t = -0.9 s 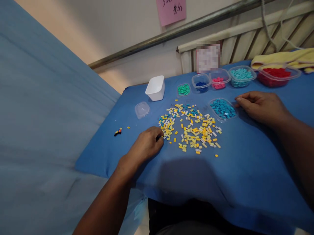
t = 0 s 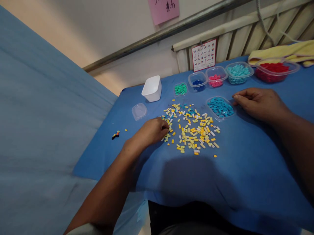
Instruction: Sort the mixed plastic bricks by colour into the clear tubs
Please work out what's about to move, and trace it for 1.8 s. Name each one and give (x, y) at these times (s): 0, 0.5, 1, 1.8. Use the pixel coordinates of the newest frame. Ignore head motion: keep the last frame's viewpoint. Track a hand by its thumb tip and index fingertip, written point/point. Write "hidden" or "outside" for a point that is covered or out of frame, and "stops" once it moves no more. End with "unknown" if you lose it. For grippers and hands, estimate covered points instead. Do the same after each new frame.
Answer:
left hand: (166, 131)/(169, 134) (167, 131)/(168, 131) (214, 107)/(215, 108) (185, 111)/(190, 112)

